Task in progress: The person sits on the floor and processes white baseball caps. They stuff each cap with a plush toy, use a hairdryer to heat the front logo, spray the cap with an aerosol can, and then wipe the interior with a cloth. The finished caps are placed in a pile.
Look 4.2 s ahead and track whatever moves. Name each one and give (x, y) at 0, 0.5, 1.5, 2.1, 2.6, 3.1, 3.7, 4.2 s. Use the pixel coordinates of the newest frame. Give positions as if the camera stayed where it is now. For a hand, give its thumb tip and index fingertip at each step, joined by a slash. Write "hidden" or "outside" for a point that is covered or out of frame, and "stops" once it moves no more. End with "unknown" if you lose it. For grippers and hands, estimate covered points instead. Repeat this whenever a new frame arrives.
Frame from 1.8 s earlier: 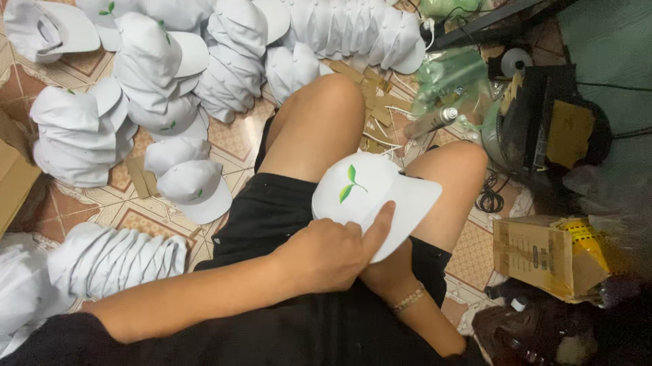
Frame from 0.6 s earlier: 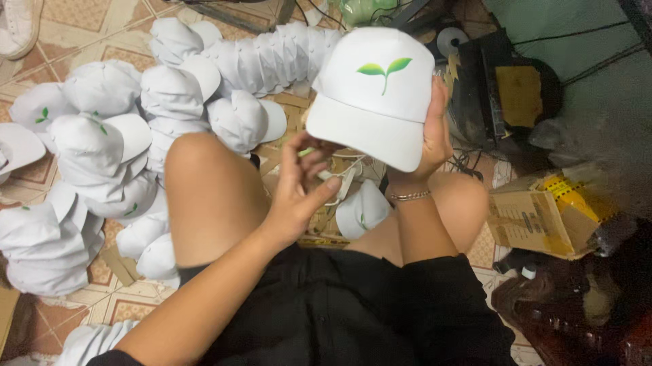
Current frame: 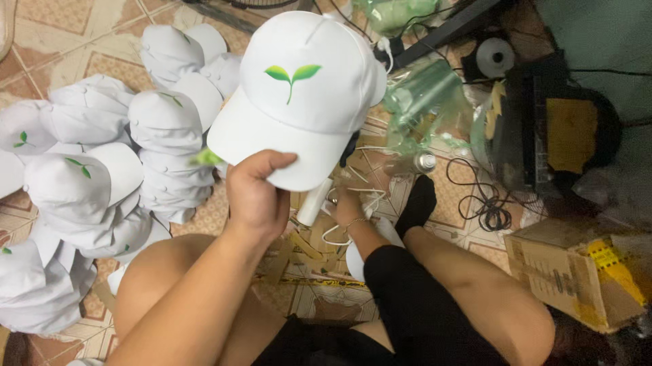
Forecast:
white cap with green sprout logo, stuffed with a plush toy: (301, 97) (301, 87) (332, 93) (322, 108) (374, 156) (336, 119) (340, 131) (339, 135)
white hairdryer: (318, 201) (343, 190) (514, 190) (482, 190) (530, 180) (512, 174) (423, 188) (441, 176)
left hand: (288, 159)/(291, 143) (288, 150)/(285, 115) (252, 159)/(273, 101) (287, 168)/(296, 131) (342, 220)/(357, 183) (320, 182)/(325, 159) (331, 206)/(338, 188) (327, 217)/(335, 191)
right hand: (326, 206)/(335, 192) (337, 205)/(342, 194) (472, 193)/(462, 196) (456, 192)/(442, 194) (448, 180)/(472, 154) (454, 171)/(452, 171) (425, 186)/(429, 179) (434, 181)/(437, 174)

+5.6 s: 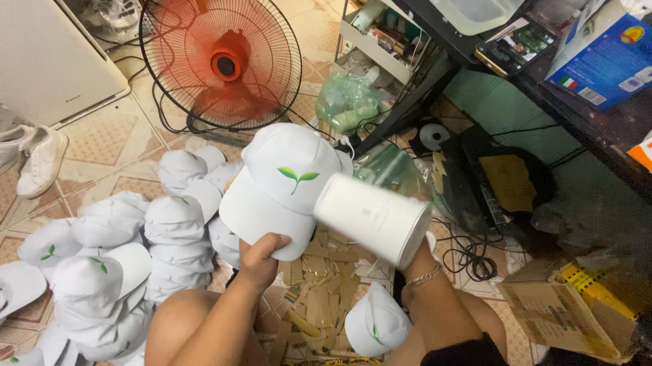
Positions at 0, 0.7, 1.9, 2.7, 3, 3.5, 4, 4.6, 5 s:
white cap with green sprout logo, stuffed with a plush toy: (282, 188) (280, 180) (278, 178) (289, 191) (302, 193) (315, 200) (325, 206) (308, 223) (302, 223)
white hairdryer: (372, 219) (371, 209) (369, 209) (395, 217) (401, 218) (396, 205) (404, 202) (437, 190) (429, 186)
left hand: (280, 238)/(286, 232) (292, 238)/(292, 232) (289, 235)/(288, 229) (262, 242)/(275, 223) (272, 251)/(285, 226) (287, 255)/(301, 229) (282, 265)/(311, 226) (248, 276)/(265, 253) (239, 271)/(258, 243)
right hand: (362, 215)/(363, 204) (353, 224)/(353, 210) (347, 228)/(351, 209) (389, 225)/(394, 204) (392, 232)/(396, 206) (390, 235)/(394, 200) (407, 229)/(408, 202) (426, 226)/(427, 210) (420, 223)/(422, 213)

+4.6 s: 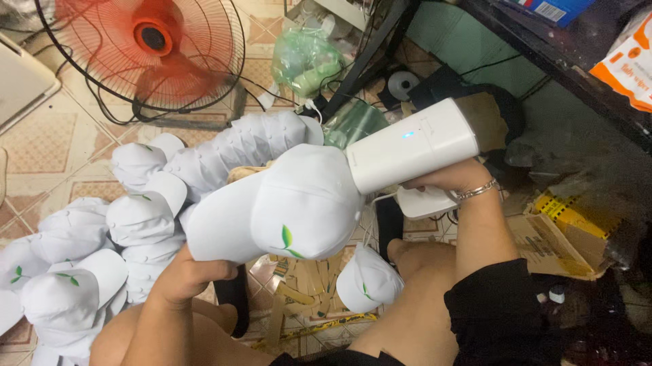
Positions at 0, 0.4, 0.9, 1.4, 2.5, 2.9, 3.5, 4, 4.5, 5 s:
white cap with green sprout logo, stuffed with a plush toy: (282, 206) (276, 207) (250, 183) (252, 173) (245, 168) (246, 171) (252, 169) (251, 175) (250, 166) (251, 169)
white hairdryer: (413, 150) (404, 147) (394, 168) (380, 154) (376, 166) (382, 170) (391, 159) (353, 199) (363, 171) (357, 185)
left hand: (228, 271)/(242, 244) (216, 268)/(232, 236) (199, 237)/(213, 186) (210, 236)/(224, 180) (202, 232)/(222, 180) (194, 238)/(217, 179) (199, 235)/(223, 179) (239, 224)/(243, 192) (270, 227)/(266, 203) (274, 228)/(269, 203)
right hand: (405, 189)/(405, 172) (399, 187)/(401, 176) (388, 191)/(390, 171) (363, 183)/(365, 162) (361, 188)/(365, 184) (363, 187)/(366, 182) (368, 192)/(370, 169) (347, 199)/(343, 177) (346, 194)/(342, 173) (343, 191)/(344, 180)

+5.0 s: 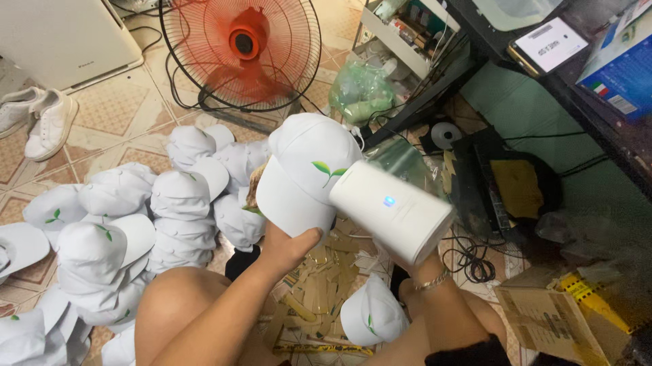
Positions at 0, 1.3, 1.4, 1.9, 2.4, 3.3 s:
white cap with green sprout logo, stuffed with a plush toy: (307, 173) (288, 151) (278, 151) (267, 155) (284, 172) (340, 217)
white hairdryer: (392, 211) (388, 196) (388, 196) (330, 257) stops
silver aerosol can: hidden hidden hidden (382, 213) (382, 213) outside
left hand: (315, 232)/(314, 208) (308, 217)/(301, 193) (295, 210)/(287, 186) (278, 189)/(268, 165) (269, 189)/(276, 173) (323, 263)/(333, 232)
right hand: (379, 214)/(380, 204) (367, 211)/(368, 207) (371, 217)/(376, 215) (329, 272)/(341, 254) (368, 230)/(397, 230) outside/(536, 280)

